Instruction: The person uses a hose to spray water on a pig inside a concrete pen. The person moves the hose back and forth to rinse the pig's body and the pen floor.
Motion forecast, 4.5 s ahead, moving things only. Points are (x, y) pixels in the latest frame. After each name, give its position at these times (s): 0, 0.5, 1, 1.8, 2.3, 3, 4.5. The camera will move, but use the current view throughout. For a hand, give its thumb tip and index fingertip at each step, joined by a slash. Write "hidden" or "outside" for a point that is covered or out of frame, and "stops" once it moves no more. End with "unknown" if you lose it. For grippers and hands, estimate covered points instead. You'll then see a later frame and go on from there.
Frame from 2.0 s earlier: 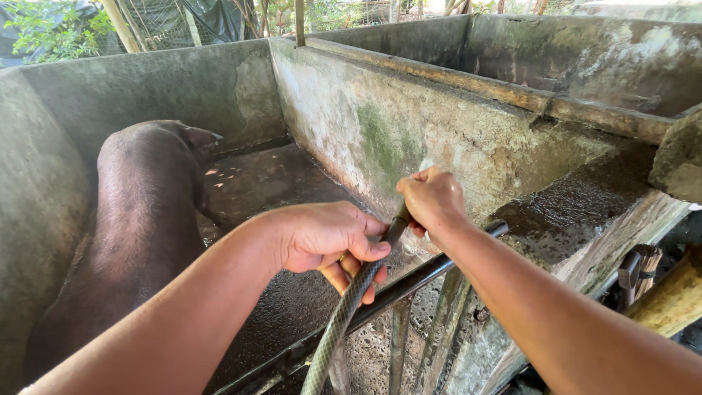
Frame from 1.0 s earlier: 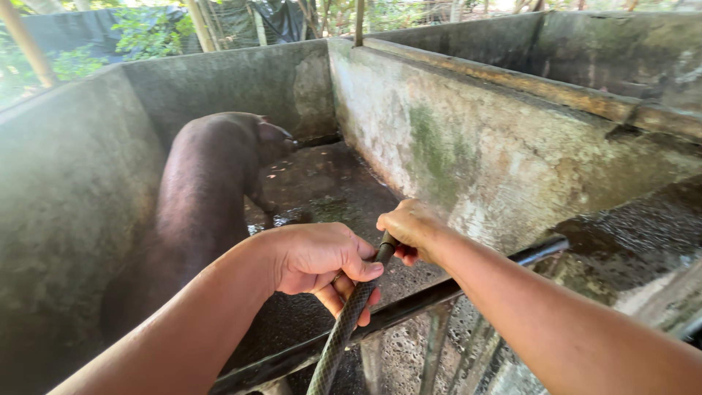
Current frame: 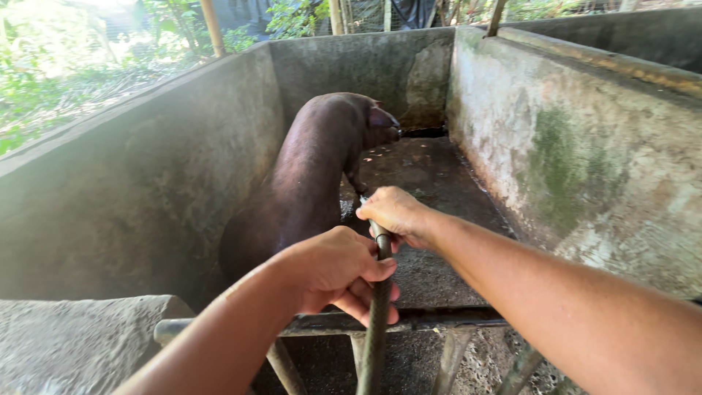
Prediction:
green braided garden hose: (380, 302) (365, 294) (354, 284) (371, 258) (377, 246) (384, 249) (415, 271)
left hand: (395, 266)/(397, 268) (357, 246)/(362, 249) (345, 237)/(349, 238) (369, 205)/(373, 210) (379, 193)/(382, 196) (383, 199)/(382, 203) (397, 234)/(394, 235)
right hand: (356, 212)/(364, 222) (285, 190)/(286, 188) (270, 185)/(271, 182) (308, 150)/(309, 148) (323, 127)/(325, 126) (318, 139)/(319, 136) (298, 202)/(295, 201)

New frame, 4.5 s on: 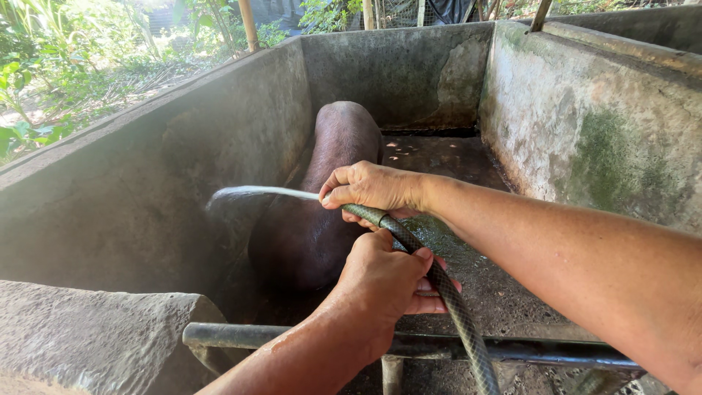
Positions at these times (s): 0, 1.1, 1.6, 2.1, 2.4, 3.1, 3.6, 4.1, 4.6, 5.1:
green braided garden hose: (444, 287) (428, 283) (421, 276) (420, 267) (419, 260) (434, 254) (461, 259) (488, 262) (516, 267) (526, 269)
left hand: (428, 247)/(424, 247) (421, 240)/(428, 240) (416, 222)/(421, 216) (418, 208)/(423, 200) (421, 201)/(427, 191) (449, 196)/(461, 171) (479, 202)/(490, 173) (511, 204)/(517, 173) (546, 212)/(555, 185) (554, 214)/(566, 199)
right hand: (325, 205)/(321, 203) (348, 178)/(346, 176) (361, 149)/(362, 147) (366, 122)/(369, 122) (377, 110)/(381, 108) (424, 93)/(427, 95) (462, 97)/(465, 100) (494, 99)/(500, 99) (528, 101)/(535, 103) (532, 109)/(537, 109)

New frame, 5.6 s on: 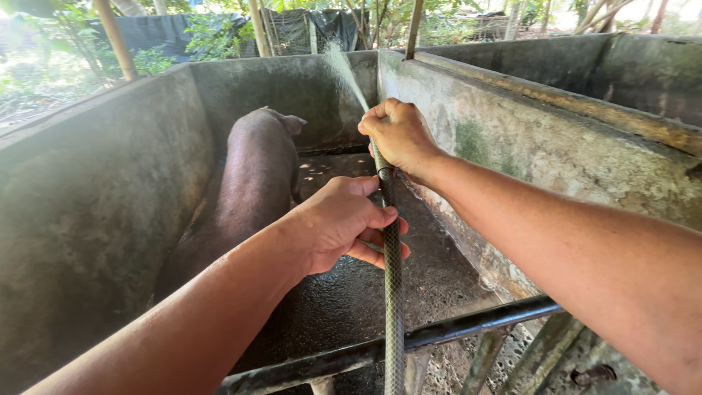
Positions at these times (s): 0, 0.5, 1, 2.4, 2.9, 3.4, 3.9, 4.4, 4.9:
green braided garden hose: (393, 267) (372, 265) (357, 267) (329, 267) (328, 279) (331, 285) (336, 294) (339, 308) (338, 319)
left hand: (394, 214)/(382, 188) (371, 212)/(374, 188) (355, 213)/(363, 197) (321, 213)/(328, 199) (324, 228)/(332, 213) (325, 234)/(333, 211) (331, 248)/(339, 226) (330, 260)/(337, 243) (332, 276)/(338, 259)
right hand: (363, 122)/(365, 122) (335, 118)/(337, 120) (314, 119)/(317, 121) (268, 125)/(272, 122) (281, 139)/(285, 139) (284, 144)/(288, 143) (285, 159)/(290, 157) (286, 180)/(292, 176) (287, 195)/(293, 191)

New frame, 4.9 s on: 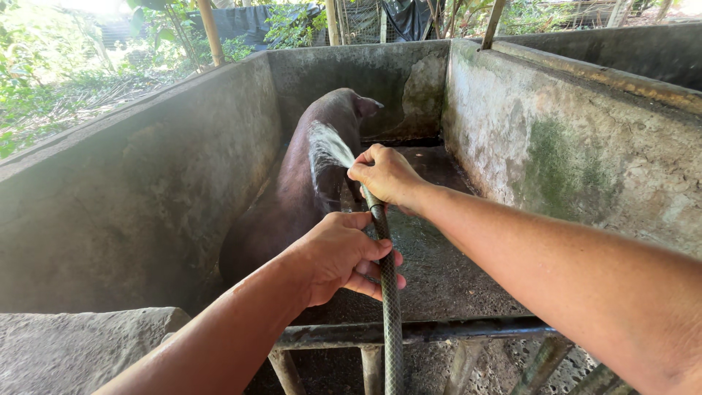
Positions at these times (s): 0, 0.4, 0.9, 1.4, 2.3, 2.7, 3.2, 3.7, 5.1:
green braided garden hose: (389, 289) (392, 287) (397, 268) (398, 274) (399, 290) (397, 296) (397, 302) (401, 305) (402, 308)
left hand: (391, 245)/(396, 233) (393, 245)/(400, 228) (401, 224)/(408, 200) (400, 232)/(406, 219) (395, 245)/(398, 237) (394, 252)/(397, 245) (391, 263)/(393, 259) (392, 266)/(397, 264) (389, 270)/(396, 265)
right hand: (351, 171)/(357, 168) (359, 166)/(365, 164) (367, 137)/(375, 135) (360, 151)/(366, 149) (344, 179)/(351, 175) (340, 181)/(347, 181) (332, 200)/(337, 199) (329, 207)/(334, 205) (324, 226)/(329, 227)

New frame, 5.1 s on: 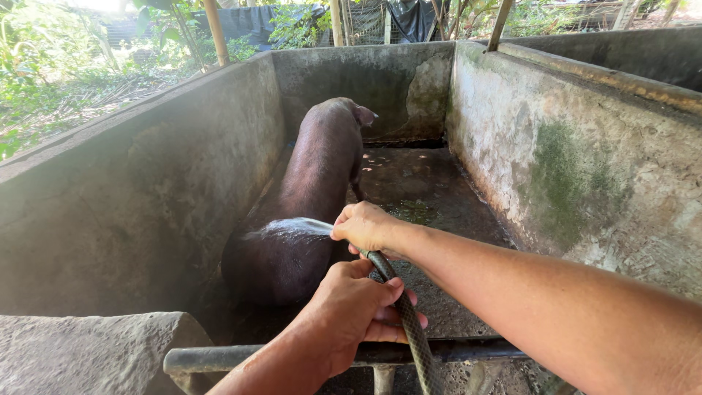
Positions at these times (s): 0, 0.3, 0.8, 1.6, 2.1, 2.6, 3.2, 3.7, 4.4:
green braided garden hose: (409, 318) (409, 313) (419, 302) (433, 283) (433, 281) (433, 283) (430, 288) (429, 302) (428, 306)
left hand: (398, 280)/(405, 275) (404, 275)/(407, 274) (422, 267)/(427, 257) (441, 226)/(445, 214) (438, 222)/(442, 204) (435, 227)/(439, 211) (431, 230)/(436, 228) (436, 268)/(438, 255) (437, 274)/(437, 260)
right hand: (331, 232)/(336, 233) (347, 213)/(351, 212) (370, 184)/(375, 185) (393, 134)/(399, 135) (390, 131)/(396, 131) (387, 139)/(392, 141) (381, 146)/(387, 150) (374, 169)/(379, 171) (373, 174)/(380, 173)

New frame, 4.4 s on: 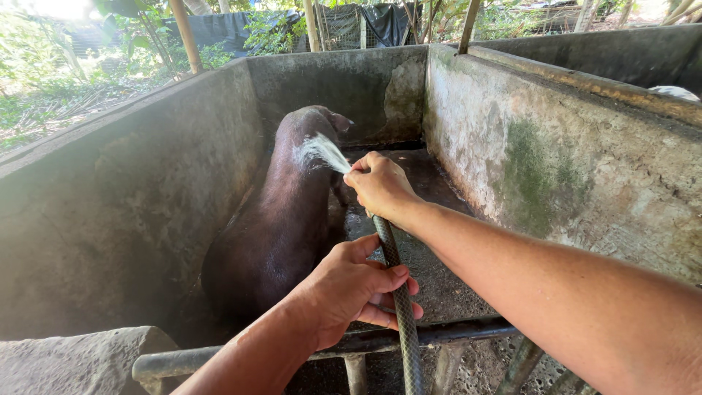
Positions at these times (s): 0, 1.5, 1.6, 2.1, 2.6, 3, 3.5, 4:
green braided garden hose: (403, 303) (399, 289) (400, 289) (396, 301) (394, 308) stops
left hand: (407, 271)/(409, 257) (404, 248)/(385, 202) (402, 248)/(378, 205) (399, 263)/(395, 237) (397, 273)/(395, 254) (397, 275)/(394, 259) (395, 278)/(391, 270) (395, 285)/(391, 278)
right hand: (346, 176)/(353, 175) (351, 139)/(359, 140) (349, 142)/(355, 143) (336, 174)/(341, 176) (326, 197)/(329, 198) (317, 205)/(321, 206) (306, 218)/(309, 222) (302, 225)/(304, 229)

